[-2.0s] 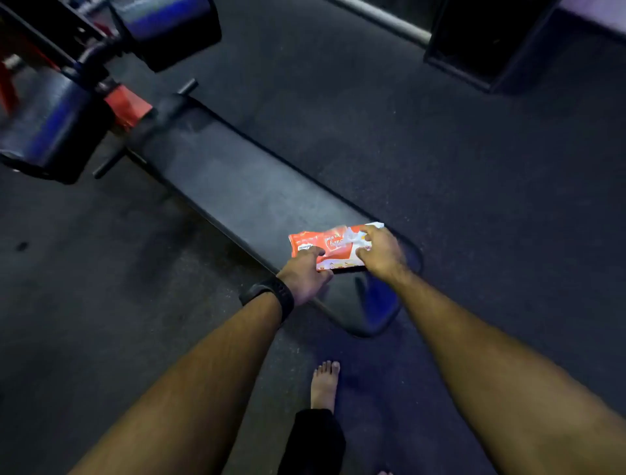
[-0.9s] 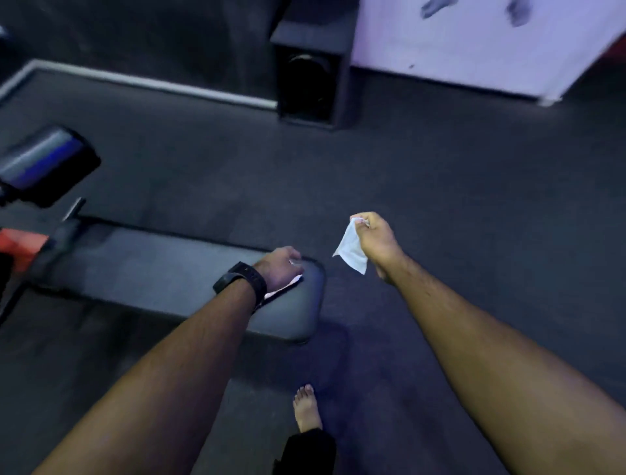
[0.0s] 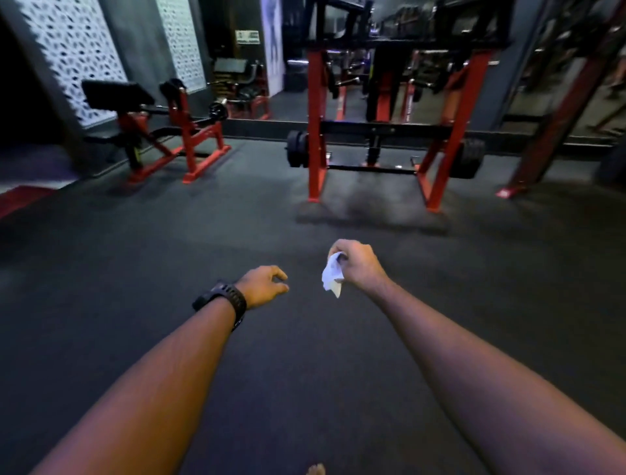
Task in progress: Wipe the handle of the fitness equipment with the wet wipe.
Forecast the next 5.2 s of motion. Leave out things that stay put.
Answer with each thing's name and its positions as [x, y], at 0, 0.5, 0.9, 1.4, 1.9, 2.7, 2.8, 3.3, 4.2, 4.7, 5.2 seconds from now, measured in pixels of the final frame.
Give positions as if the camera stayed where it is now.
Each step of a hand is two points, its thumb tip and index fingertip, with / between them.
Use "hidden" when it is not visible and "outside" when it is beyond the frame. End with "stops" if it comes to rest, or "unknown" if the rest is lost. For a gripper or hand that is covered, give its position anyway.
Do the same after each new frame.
white wet wipe: [334, 273] [365, 187] [341, 164] [293, 129] [268, 116] [252, 90] [251, 84] [268, 79] [311, 75] [338, 74] [369, 75]
left hand: [288, 289]/[285, 281] [329, 196]/[328, 195] [312, 159]/[310, 160] [274, 135]/[273, 136] [254, 115]/[254, 117] [239, 91]/[240, 93] [240, 88]/[241, 89] [258, 80]/[259, 81] [309, 75]/[310, 75] [340, 74]/[341, 75] [372, 73]/[374, 75]
right hand: [342, 268]/[333, 266] [359, 175]/[366, 181] [336, 154]/[344, 158] [288, 127]/[290, 126] [267, 111]/[265, 110] [251, 87]/[251, 86] [250, 81]/[251, 81] [268, 79]/[268, 77] [313, 75]/[312, 73] [339, 74]/[339, 72] [370, 74]/[369, 74]

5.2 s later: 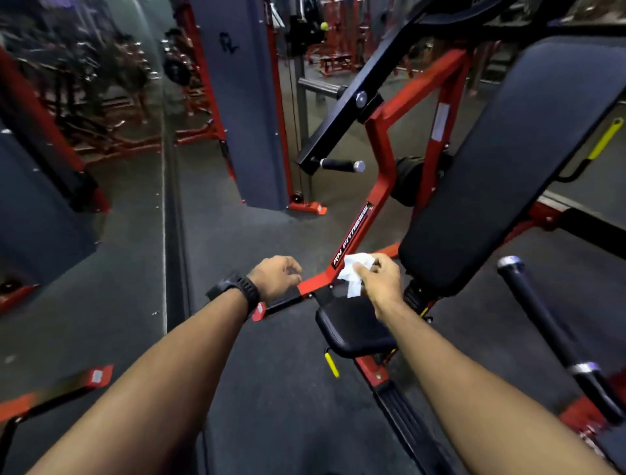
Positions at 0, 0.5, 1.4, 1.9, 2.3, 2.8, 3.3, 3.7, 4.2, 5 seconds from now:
white wet wipe: [355, 271] [323, 183] [327, 159] [330, 158] [329, 160] [329, 160] [330, 161] [330, 160] [331, 169] [341, 160]
left hand: [298, 279]/[298, 274] [296, 190]/[297, 188] [307, 162]/[320, 154] [312, 157]/[324, 151] [312, 156]/[325, 152] [311, 156]/[322, 152] [310, 151]/[321, 147] stops
right hand: [354, 268]/[358, 267] [326, 182]/[322, 177] [318, 167]/[323, 159] [320, 166]/[325, 161] [325, 170]/[330, 158] [322, 172]/[327, 160] [325, 169]/[332, 161] [326, 162]/[328, 161] [330, 171]/[328, 168] [334, 167]/[338, 162]

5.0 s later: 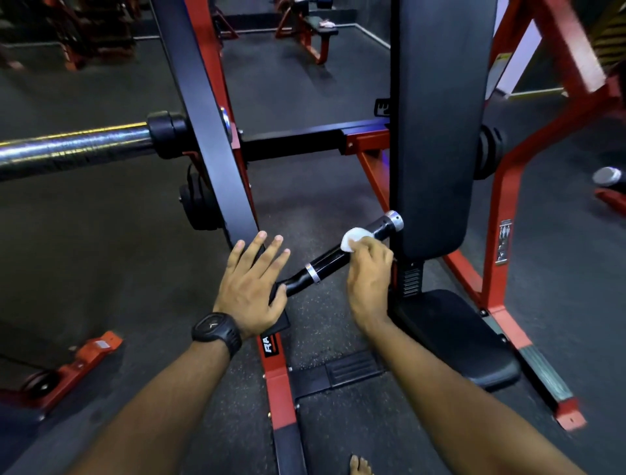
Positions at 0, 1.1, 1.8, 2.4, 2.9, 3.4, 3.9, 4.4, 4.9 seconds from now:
white wet wipe: [354, 239] [356, 227] [369, 255] [346, 268] [335, 266] [315, 259] [354, 227] [383, 208] [371, 253]
right hand: [360, 257]/[355, 246] [369, 243]/[363, 227] [374, 252]/[373, 256] [355, 268]/[347, 274] [337, 266]/[333, 261] [332, 259]/[325, 259] [369, 241]/[360, 241] [392, 237]/[383, 223] [363, 251]/[365, 245]

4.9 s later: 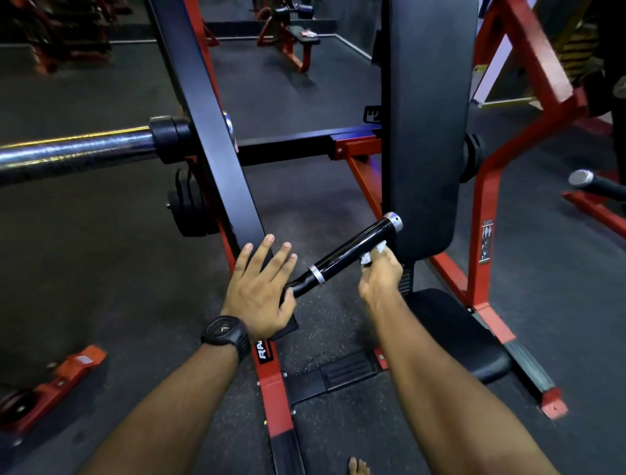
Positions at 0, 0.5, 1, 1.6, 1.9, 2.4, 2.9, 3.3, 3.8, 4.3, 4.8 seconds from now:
white wet wipe: [373, 254] [344, 272] [332, 276] [350, 235] [391, 224] [467, 270] [625, 269] outside outside [624, 177] [620, 175]
left hand: [287, 289]/[286, 256] [287, 291]/[285, 257] [286, 289]/[285, 257] [289, 291]/[288, 260] [301, 284]/[306, 250] [413, 295]/[425, 260] [557, 273]/[558, 245] [587, 228]/[585, 209] [595, 188]/[594, 172] [600, 182]/[586, 178] [599, 178]/[587, 174]
right hand: [365, 252]/[367, 245] [345, 265]/[346, 257] [330, 281]/[329, 271] [373, 248]/[358, 232] [405, 244]/[396, 230] [483, 284]/[470, 269] outside/[608, 270] outside outside/[624, 177] [616, 184]/[605, 175] [621, 183]/[613, 174]

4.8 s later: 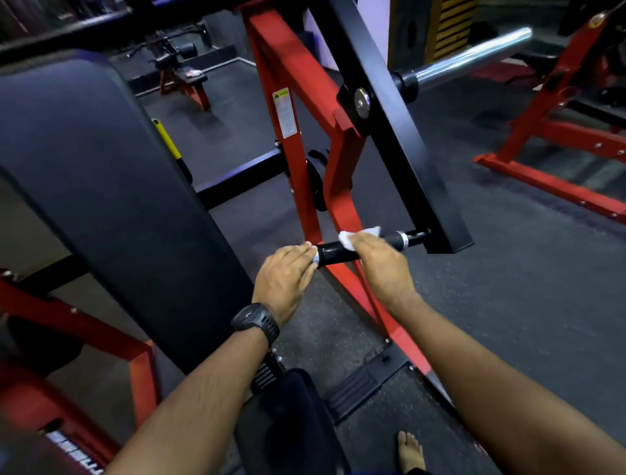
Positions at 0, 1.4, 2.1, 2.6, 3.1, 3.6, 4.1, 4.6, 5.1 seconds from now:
white wet wipe: [357, 237] [345, 260] [362, 260] [381, 254] [350, 247] [325, 242] [360, 235] [373, 233] [372, 259]
right hand: [359, 249]/[352, 236] [336, 263]/[334, 258] [366, 255]/[356, 250] [391, 245]/[375, 241] [346, 263]/[346, 246] [333, 242]/[323, 241] [361, 238]/[358, 238] [376, 234]/[375, 236] [365, 261]/[371, 253]

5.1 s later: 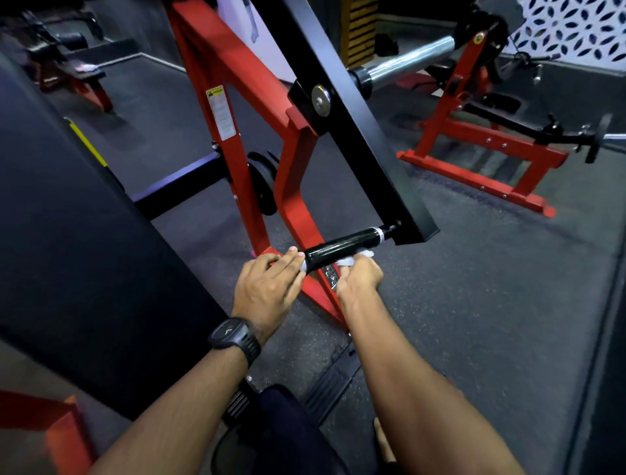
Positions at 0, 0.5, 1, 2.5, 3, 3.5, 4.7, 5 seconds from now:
white wet wipe: [355, 259] [353, 259] [323, 272] [423, 276] [577, 266] outside outside outside
left hand: [299, 268]/[298, 253] [298, 270]/[298, 253] [299, 269]/[297, 253] [364, 281]/[363, 268] [535, 273]/[521, 264] [620, 212]/[617, 203] outside outside
right hand: [347, 261]/[354, 253] [343, 258]/[344, 250] [319, 275]/[320, 270] [435, 266]/[433, 265] [581, 254]/[576, 256] outside outside outside

